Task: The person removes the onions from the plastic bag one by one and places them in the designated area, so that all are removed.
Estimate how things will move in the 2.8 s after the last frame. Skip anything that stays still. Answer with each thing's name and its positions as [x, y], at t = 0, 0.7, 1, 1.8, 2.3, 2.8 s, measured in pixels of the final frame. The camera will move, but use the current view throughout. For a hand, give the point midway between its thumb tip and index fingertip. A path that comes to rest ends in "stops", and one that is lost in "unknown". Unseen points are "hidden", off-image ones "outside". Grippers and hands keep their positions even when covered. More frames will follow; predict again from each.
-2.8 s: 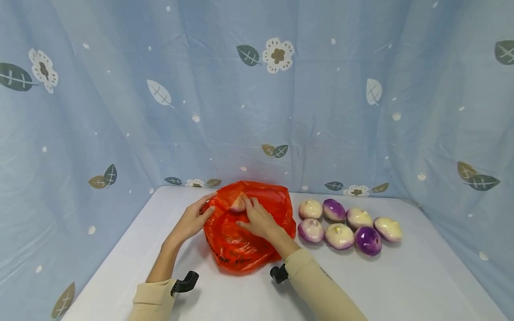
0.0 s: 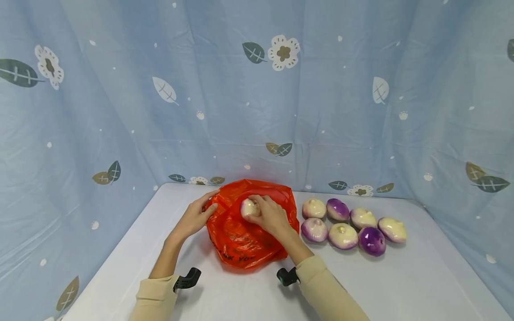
white and purple onion: [251, 210] [262, 213] [274, 215] [323, 221] [357, 230] [394, 241]
right hand: [244, 209] [257, 213] [267, 215] [320, 222] [355, 232] [392, 242]

